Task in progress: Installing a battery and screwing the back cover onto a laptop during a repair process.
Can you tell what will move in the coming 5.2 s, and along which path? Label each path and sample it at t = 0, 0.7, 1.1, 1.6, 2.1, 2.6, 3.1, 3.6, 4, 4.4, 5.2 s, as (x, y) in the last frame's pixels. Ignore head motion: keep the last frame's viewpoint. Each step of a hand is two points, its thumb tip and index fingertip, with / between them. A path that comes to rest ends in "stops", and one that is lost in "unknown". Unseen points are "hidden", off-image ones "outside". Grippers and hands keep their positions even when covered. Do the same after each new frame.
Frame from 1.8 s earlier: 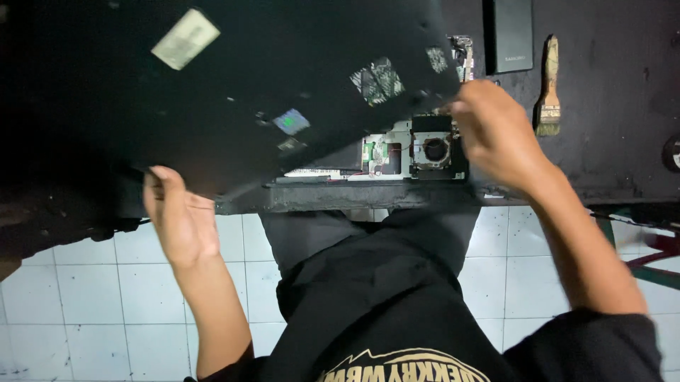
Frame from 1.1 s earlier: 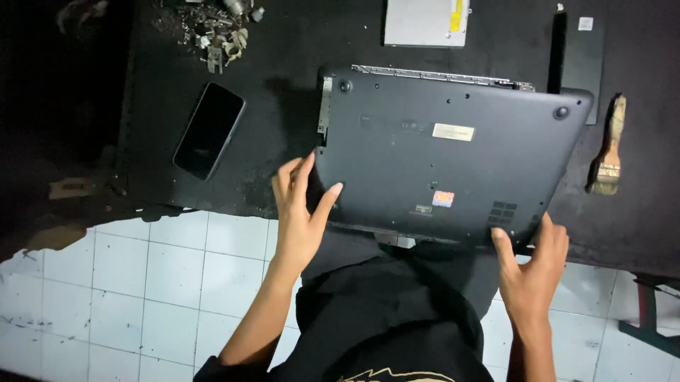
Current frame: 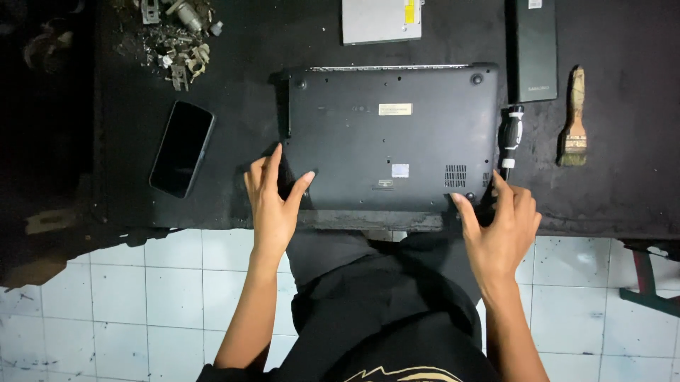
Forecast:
black laptop back cover: (392, 138) (392, 138) (392, 146) (389, 201) (388, 196) (384, 218) (387, 221) (391, 216) (394, 212) (393, 202) (389, 192)
laptop body: (392, 138) (392, 138) (393, 147) (391, 201) (390, 195) (386, 216) (388, 219) (392, 215) (394, 212) (393, 202) (390, 192)
left hand: (309, 176)/(280, 147) (310, 176)/(283, 158) (309, 189)/(286, 176) (278, 251)/(293, 245) (296, 242)/(312, 248) (290, 246)/(308, 238) (291, 244)/(307, 238) (292, 245)/(306, 232) (294, 245)/(311, 232) (295, 247)/(312, 234) (311, 256)/(323, 246)
right hand: (455, 196)/(495, 176) (459, 196)/(494, 183) (461, 206)/(496, 195) (491, 269)/(492, 263) (484, 252)/(474, 264) (494, 255)/(472, 247) (491, 254)/(481, 238) (497, 203)/(499, 216) (498, 144)/(511, 173) (473, 172)/(491, 134) (410, 258)/(394, 242)

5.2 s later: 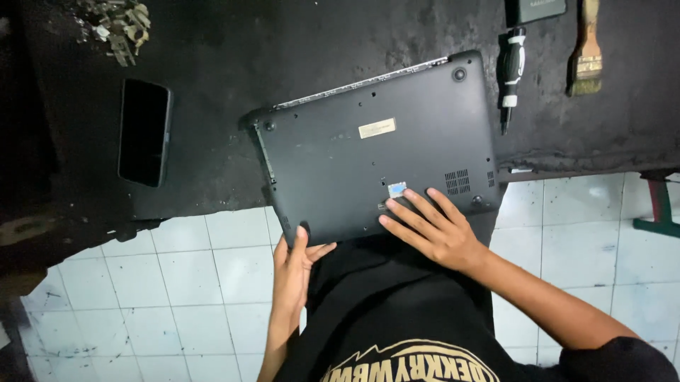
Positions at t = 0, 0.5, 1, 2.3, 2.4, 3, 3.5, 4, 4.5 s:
black laptop back cover: (377, 152) (383, 145) (377, 90) stops
laptop body: (377, 152) (383, 145) (377, 90) stops
black and white screwdriver: (512, 74) (512, 74) (512, 74) (525, 39) (537, 30) outside outside outside outside
left hand: (301, 233)/(313, 219) (284, 230)/(293, 241) (308, 79)/(272, 19) (314, 56)/(310, 13) stops
right hand: (403, 223)/(384, 208) (374, 226)/(355, 198) (360, 178)/(344, 135) (508, 77)/(545, 3) (530, 62)/outside outside outside outside outside

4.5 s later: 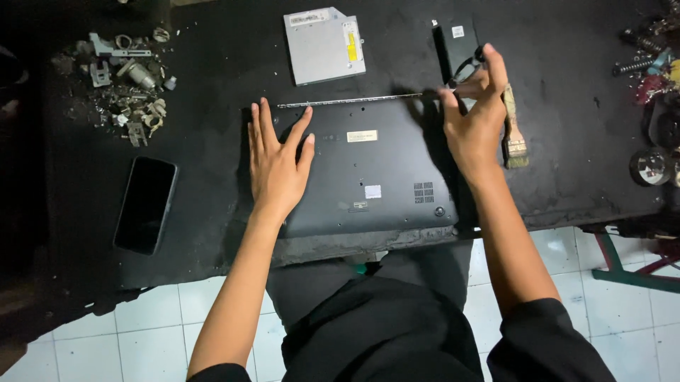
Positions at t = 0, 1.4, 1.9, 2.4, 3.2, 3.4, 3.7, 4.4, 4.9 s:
black and white screwdriver: (465, 70) (373, 86) (370, 90) (303, 72) (292, 90) (290, 90) (291, 89) (253, 76) (250, 83)
left hand: (310, 138)/(309, 108) (323, 149)/(310, 116) (321, 149)/(310, 115) (321, 149)/(309, 114) (318, 150)/(296, 128) (319, 152)/(296, 126) (318, 151)/(297, 125) (318, 149)/(287, 109) (316, 148)/(291, 109)
right hand: (447, 88)/(491, 52) (365, 105)/(382, 70) (366, 107)/(376, 73) (298, 93)/(311, 49) (289, 109)/(287, 72) (285, 113)/(288, 70) (289, 111)/(289, 70) (254, 100)/(252, 51) (250, 102)/(246, 60)

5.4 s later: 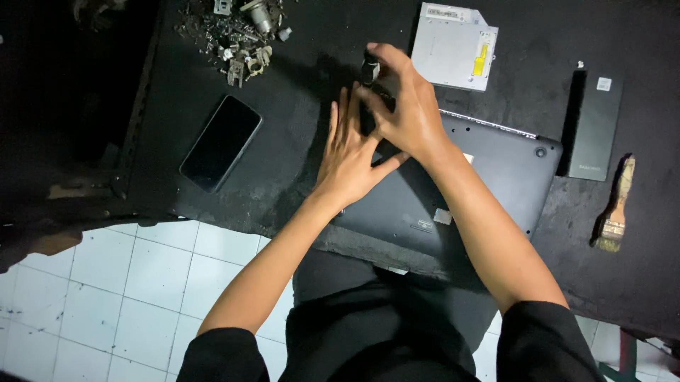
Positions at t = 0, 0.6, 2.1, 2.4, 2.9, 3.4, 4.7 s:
black and white screwdriver: (369, 69) (368, 71) (475, 205) (456, 216) (451, 214) (623, 262) (586, 251)
left hand: (407, 156)/(391, 101) (406, 154)/(385, 98) (411, 155)/(415, 114) stops
right hand: (363, 90)/(375, 49) (356, 95)/(369, 48) (455, 210)/(502, 204) (449, 219)/(472, 219) (442, 219)/(455, 213) (581, 242)/outside (548, 245)/(622, 266)

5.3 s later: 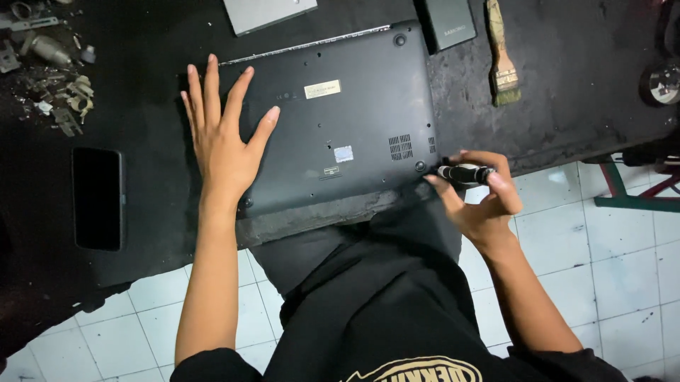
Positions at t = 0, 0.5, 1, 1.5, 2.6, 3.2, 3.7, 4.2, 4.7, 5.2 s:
black and white screwdriver: (463, 174) (472, 184) (406, 186) (402, 191) (314, 204) (248, 209) (225, 224) (219, 136) (205, 138) (194, 150)
left hand: (274, 108)/(251, 69) (274, 109)/(251, 70) (273, 110)/(249, 71) (274, 109)/(247, 70) (274, 111)/(247, 72) (231, 105)/(229, 76) (213, 119)/(214, 86) (238, 189)/(204, 91) (237, 187)/(206, 90) (234, 176)/(209, 87)
right hand: (431, 178)/(487, 184) (443, 183)/(503, 199) (381, 192)/(425, 194) (386, 190)/(431, 202) (302, 207)/(297, 217) (241, 224)/(229, 212) (227, 223)/(184, 244) (204, 163)/(196, 129) (199, 155)/(181, 126) (207, 151)/(160, 145)

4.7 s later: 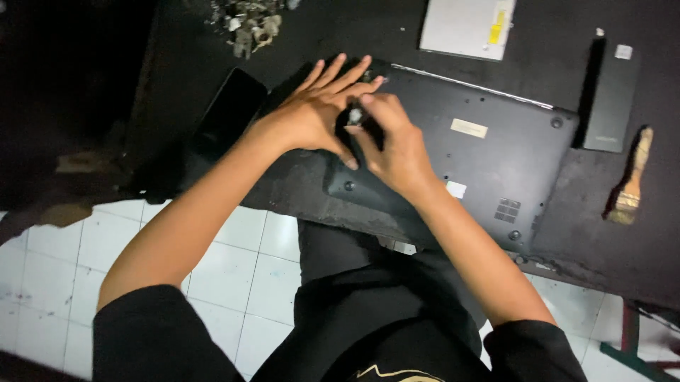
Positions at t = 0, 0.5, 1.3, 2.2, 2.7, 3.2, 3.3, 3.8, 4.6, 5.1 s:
black and white screwdriver: (355, 116) (342, 121) (344, 119) (609, 169) (582, 183) stops
wooden-handled paintbrush: (633, 179) (633, 179) (633, 179) (633, 179) (645, 168) outside (656, 170) (367, 164) (345, 89) (378, 144)
left hand: (353, 168)/(379, 79) (361, 158)/(385, 77) (355, 157)/(379, 86) (408, 203)/(425, 164) unknown
right hand: (352, 127)/(362, 99) (357, 127)/(351, 108) (360, 127)/(354, 110) (575, 192)/outside (634, 179)/(660, 201) (663, 177)/(662, 188) (629, 177)/(630, 179) (373, 174)/(376, 164) (349, 115)/(342, 84) (384, 158)/(384, 147)

